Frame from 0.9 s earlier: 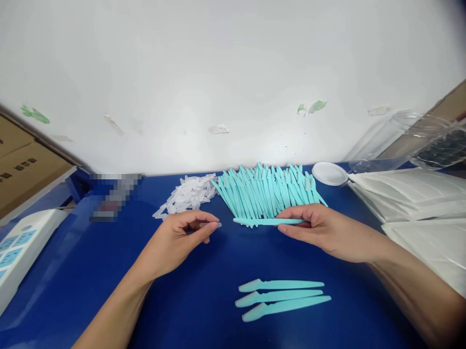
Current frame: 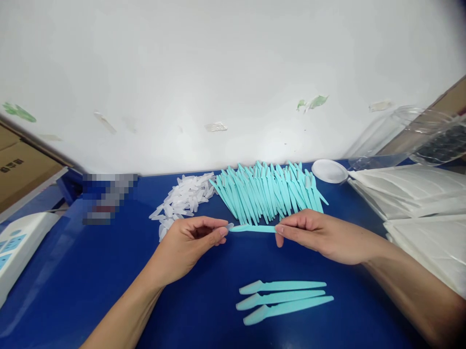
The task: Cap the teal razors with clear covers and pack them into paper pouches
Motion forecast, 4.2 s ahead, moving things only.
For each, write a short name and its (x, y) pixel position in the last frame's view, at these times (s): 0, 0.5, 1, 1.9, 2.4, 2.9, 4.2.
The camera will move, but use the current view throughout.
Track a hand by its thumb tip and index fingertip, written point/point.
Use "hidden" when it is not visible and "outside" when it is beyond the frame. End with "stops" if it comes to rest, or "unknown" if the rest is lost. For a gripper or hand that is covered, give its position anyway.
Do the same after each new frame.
teal razor: (271, 229) (272, 229) (272, 231) (283, 276) (284, 284) (279, 289) (279, 289)
teal razor: hidden hidden hidden hidden (308, 202) (295, 192) (276, 234)
clear razor cover: (228, 227) (225, 227) (232, 231) (250, 274) (248, 282) (246, 291) (246, 291)
clear razor cover: hidden hidden hidden hidden hidden (173, 240) (234, 237)
left hand: (226, 231)/(227, 226) (224, 232)/(226, 227) (230, 236)/(231, 231) (258, 276)/(255, 285) (277, 328)/(283, 306) (177, 243)/(186, 233) (236, 236)/(234, 252)
right hand: (277, 236)/(281, 252) (278, 235)/(283, 252) (280, 235)/(284, 253) (288, 272)/(298, 286) (288, 201)/(294, 207) (292, 199)/(298, 205) (282, 235)/(285, 245)

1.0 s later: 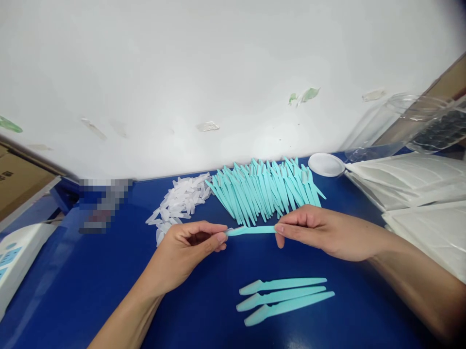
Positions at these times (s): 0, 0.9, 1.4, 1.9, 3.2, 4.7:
teal razor: (269, 230) (282, 275) (284, 284) (279, 289) stops
teal razor: hidden hidden (305, 198) (291, 189) (273, 233) (278, 280)
clear razor cover: (229, 233) (249, 275) (247, 284) (245, 293) stops
clear razor cover: hidden hidden hidden (170, 245) (232, 238) (245, 281)
left hand: (226, 238)/(228, 232) (256, 276)/(255, 286) (278, 329)/(283, 305) (174, 248)/(183, 237) (233, 237)/(233, 253) (221, 240)/(228, 237)
right hand: (276, 234)/(282, 252) (287, 271)/(298, 284) (284, 198)/(291, 203) (289, 196)/(295, 201) (279, 234)/(283, 243) (277, 230)/(290, 239)

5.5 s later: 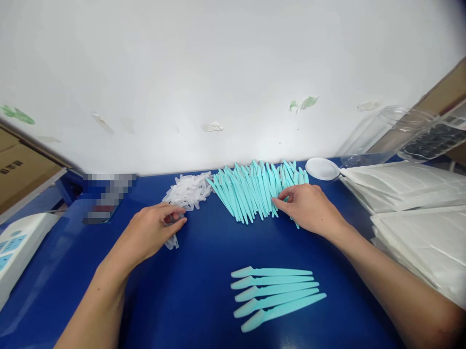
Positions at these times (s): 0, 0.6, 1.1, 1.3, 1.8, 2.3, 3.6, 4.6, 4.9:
teal razor: (291, 199) (298, 198) (271, 221) (269, 232) (269, 239) (272, 249) (272, 267) stops
teal razor: hidden hidden hidden hidden hidden hidden (293, 196) (284, 191) (265, 206)
clear razor cover: (178, 216) (180, 205) (211, 221) (221, 224) (234, 237) (243, 251) (242, 267) stops
left hand: (187, 218)/(187, 215) (185, 209)/(185, 209) (212, 218)/(214, 214) (221, 227)/(224, 221) (233, 239)/(236, 239) (244, 250)/(247, 256) (188, 207)/(186, 206) (187, 216)/(188, 216) (191, 218)/(194, 216)
right hand: (276, 197)/(282, 206) (289, 196)/(294, 203) (261, 225)/(272, 241) (262, 236)/(274, 252) (262, 244)/(270, 259) (264, 250)/(264, 260) (282, 200)/(287, 202) (284, 198)/(287, 202) (280, 226)/(284, 231)

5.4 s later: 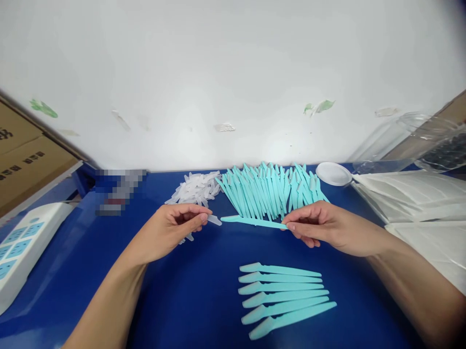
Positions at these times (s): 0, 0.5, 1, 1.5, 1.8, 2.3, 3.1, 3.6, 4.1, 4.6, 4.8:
teal razor: (258, 222) (260, 218) (256, 224) (258, 221) (258, 221) (258, 223) (272, 255) (278, 265) stops
clear razor cover: (214, 220) (216, 215) (226, 219) (220, 215) (221, 216) (218, 215) (246, 253) (250, 263) stops
left hand: (208, 218)/(210, 216) (212, 216)/(212, 216) (225, 223)/(227, 216) (218, 213)/(216, 225) (216, 215)/(214, 224) (217, 216)/(214, 224) (248, 252)/(248, 264) (251, 263)/(259, 267) (199, 205)/(195, 207) (194, 204)/(190, 206) (193, 212)/(192, 210)
right hand: (288, 230)/(284, 237) (290, 230)/(287, 235) (287, 235)/(286, 241) (293, 229)/(288, 235) (293, 230)/(289, 236) (292, 232)/(290, 236) (305, 259)/(311, 267) (308, 267)/(319, 278) (286, 199)/(295, 205) (276, 192)/(280, 198) (283, 189)/(286, 195)

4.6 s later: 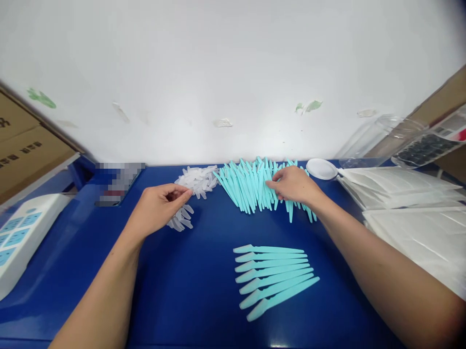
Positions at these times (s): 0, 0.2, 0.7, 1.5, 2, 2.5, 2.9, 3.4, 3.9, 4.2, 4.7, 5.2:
teal razor: (277, 184) (279, 184) (282, 197) (275, 213) (275, 213) (273, 215) (273, 224) (273, 239) (275, 241) (276, 241) (272, 244) (272, 244)
clear razor cover: hidden hidden (192, 209) (225, 206) (229, 210) (238, 215) (244, 222) (246, 240) stops
left hand: (193, 193)/(189, 196) (192, 201)/(191, 200) (202, 209)/(201, 209) (222, 202)/(221, 200) (226, 212)/(229, 208) (235, 217)/(240, 212) (243, 226)/(246, 225) (244, 241)/(248, 243) (254, 257)/(261, 245) (254, 257)/(261, 244) (220, 208)/(222, 201) (195, 199)/(197, 192)
right hand: (269, 185)/(273, 190) (276, 182)/(278, 187) (281, 198)/(283, 206) (272, 217)/(275, 223) (273, 212)/(280, 230) (271, 214)/(280, 233) (269, 223)/(272, 231) (270, 237)/(275, 246) (279, 252)/(279, 244) (280, 252)/(280, 245) (273, 187)/(280, 195) (267, 183)/(271, 192)

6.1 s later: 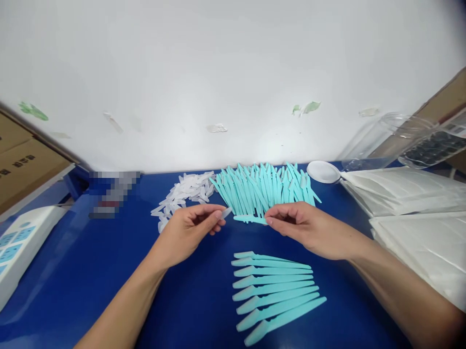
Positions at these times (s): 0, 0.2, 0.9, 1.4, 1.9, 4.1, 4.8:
teal razor: (270, 221) (268, 225) (272, 220) (270, 222) (266, 223) (261, 263) hidden
clear razor cover: (226, 212) (231, 221) (218, 212) (231, 221) (236, 223) (215, 253) hidden
white paper pouch: (424, 243) (424, 243) (424, 243) (424, 243) (424, 243) (450, 252) hidden
left hand: (221, 213)/(224, 212) (229, 223)/(234, 221) (222, 217)/(220, 216) (231, 219)/(224, 221) (239, 230)/(238, 220) (212, 260)/(212, 250) unknown
right hand: (267, 221)/(273, 232) (265, 224)/(270, 238) (268, 221)/(273, 232) (266, 226)/(270, 235) (264, 227)/(267, 235) (448, 247)/(432, 222) (330, 348)/(312, 240)

